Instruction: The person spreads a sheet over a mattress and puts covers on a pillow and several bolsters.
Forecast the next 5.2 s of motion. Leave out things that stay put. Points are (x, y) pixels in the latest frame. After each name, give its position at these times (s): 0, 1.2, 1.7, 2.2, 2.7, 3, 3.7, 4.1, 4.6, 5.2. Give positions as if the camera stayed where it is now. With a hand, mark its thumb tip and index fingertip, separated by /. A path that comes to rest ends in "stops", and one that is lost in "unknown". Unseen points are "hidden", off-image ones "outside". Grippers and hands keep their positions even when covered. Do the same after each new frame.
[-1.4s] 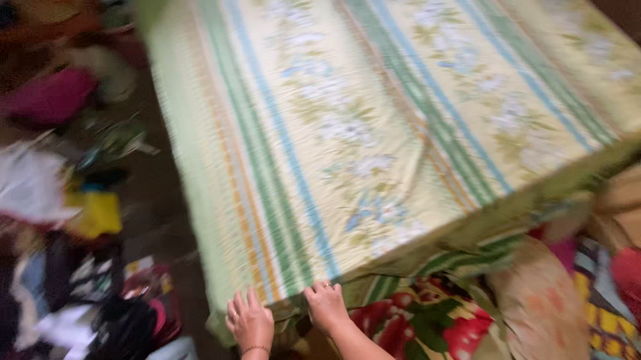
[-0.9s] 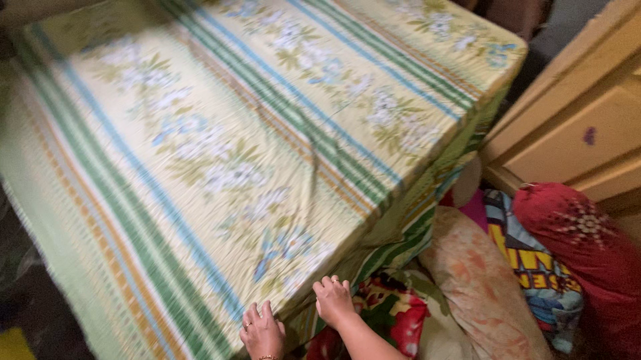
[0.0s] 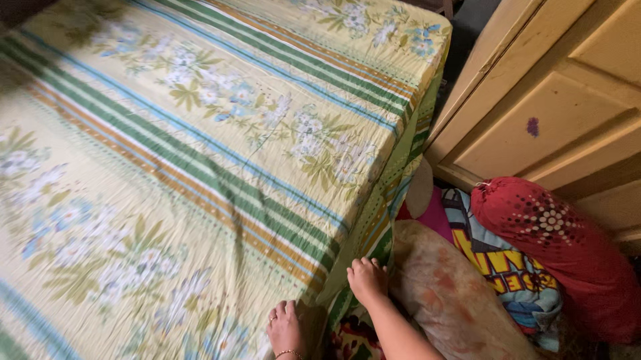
round red and grey plush pillow: (418, 190) (418, 190) (418, 190) (418, 190) (418, 190) (418, 190) (418, 190) (418, 190) (412, 200) (436, 204)
left hand: (299, 318)/(292, 304) (323, 276)/(315, 273) (331, 254)/(324, 246) (315, 239)/(310, 239) (324, 237)/(321, 238) (351, 236)/(348, 232) (351, 207)/(352, 215) (372, 212)/(364, 206) (370, 199)/(367, 191) (364, 195)/(362, 187)
right hand: (350, 267)/(356, 269) (346, 228)/(341, 226) (360, 200)/(354, 196) (353, 196)/(347, 195) (349, 195)/(344, 194) (367, 189)/(362, 185) (401, 186)/(395, 184) (395, 185)/(380, 176) (409, 192)/(405, 194) (435, 212)/(430, 211)

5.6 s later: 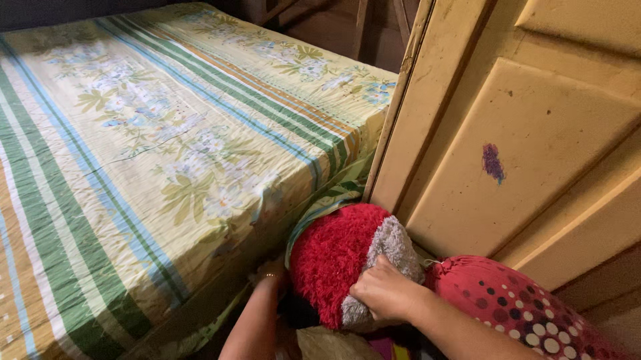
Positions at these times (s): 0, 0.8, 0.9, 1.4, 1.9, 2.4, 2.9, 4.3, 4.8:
round red and grey plush pillow: (351, 265) (375, 286) (378, 283) (381, 282) (382, 290) (377, 284) (364, 252) outside outside
left hand: (288, 275)/(284, 255) (358, 271)/(342, 252) (353, 262)/(339, 251) (360, 244)/(362, 227) (362, 245)/(354, 228) (321, 230)/(321, 231) (300, 245)/(308, 254) outside outside
right hand: (377, 307)/(369, 301) (372, 234)/(382, 224) (377, 228)/(395, 213) (392, 198)/(406, 208) (378, 210)/(380, 200) (390, 201)/(391, 205) (374, 152)/(376, 156) outside outside

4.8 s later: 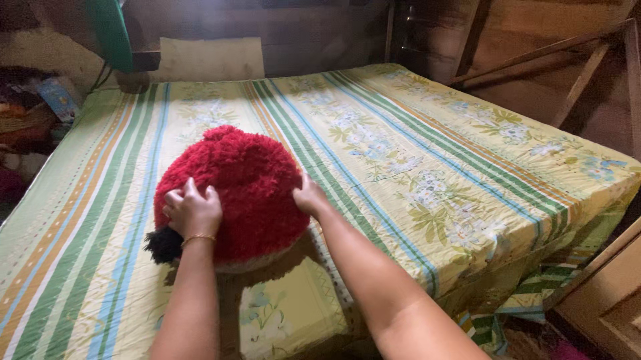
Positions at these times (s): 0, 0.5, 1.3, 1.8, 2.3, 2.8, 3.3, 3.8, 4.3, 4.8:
round red and grey plush pillow: (233, 200) (253, 202) stops
left hand: (211, 193)/(190, 183) (277, 192)/(264, 180) (493, 248)/(474, 228) outside outside outside outside outside outside outside/(636, 317)
right hand: (296, 190)/(302, 173) (304, 192)/(312, 181) (517, 255)/(519, 243) outside outside outside outside outside outside outside

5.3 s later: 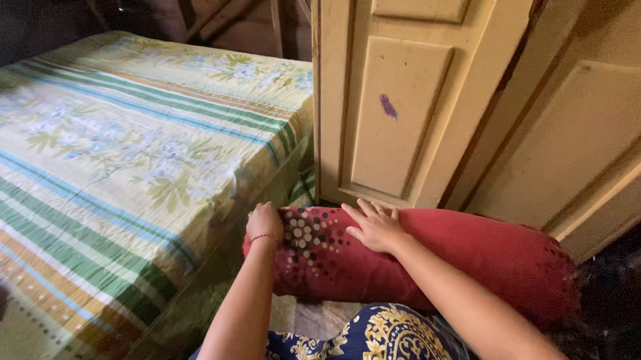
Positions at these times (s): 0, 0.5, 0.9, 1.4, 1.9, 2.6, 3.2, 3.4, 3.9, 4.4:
red bolster with dotted pattern: (411, 260) (412, 255) (415, 257) (416, 255) (411, 254) (411, 267) (404, 272) (396, 254) (301, 196) (102, 148)
left hand: (273, 212)/(272, 210) (344, 222)/(334, 204) (340, 233)/(332, 215) (365, 221)/(354, 204) (357, 229)/(344, 212) (331, 247)/(328, 244) (321, 227)/(321, 224) (316, 206)/(316, 203) (218, 142)/(217, 138) (89, 125)/(90, 120)
right hand: (348, 231)/(346, 205) (355, 229)/(359, 204) (353, 242)/(358, 218) (379, 221)/(388, 201) (375, 231)/(385, 212) (411, 248)/(415, 241) (411, 213)/(414, 211) (410, 189)/(414, 187) (340, 105)/(346, 105) (215, 74)/(218, 73)

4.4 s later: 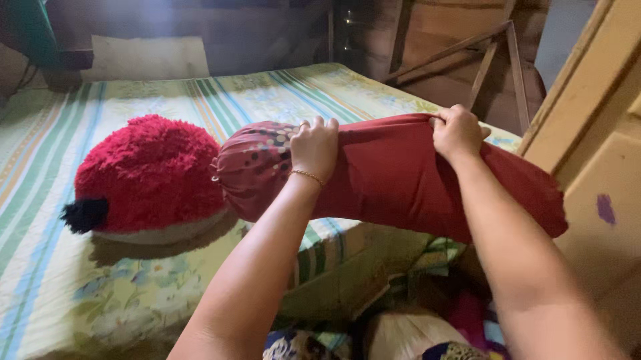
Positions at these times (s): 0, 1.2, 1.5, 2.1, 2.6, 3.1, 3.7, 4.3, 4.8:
red bolster with dotted pattern: (391, 175) (289, 121) (431, 177) stops
beige bolster with orange print: (411, 335) (411, 335) (411, 335) (411, 335) (411, 335) (411, 335) (411, 335) (411, 335) outside
left hand: (327, 135)/(328, 131) (268, 145)/(268, 141) (329, 155)/(328, 145) (429, 201)/(435, 190) (501, 307)/(506, 293) outside outside outside outside
right hand: (433, 121)/(435, 120) (333, 144)/(337, 145) (348, 152)/(355, 147) (440, 198)/(448, 192) (562, 309)/(572, 316) outside outside outside outside

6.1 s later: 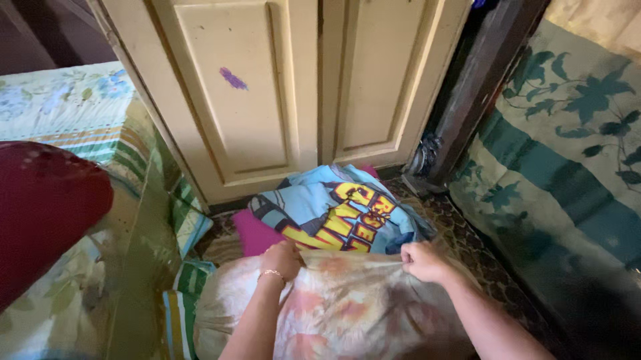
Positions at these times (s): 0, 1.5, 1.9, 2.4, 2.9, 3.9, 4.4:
beige bolster with orange print: (340, 305) (167, 255) (21, 295) outside outside outside outside
left hand: (300, 259)/(297, 257) (81, 210)/(64, 204) outside unknown
right hand: (405, 267)/(408, 263) (284, 152)/(287, 149) (154, 137)/(158, 128) outside outside outside outside

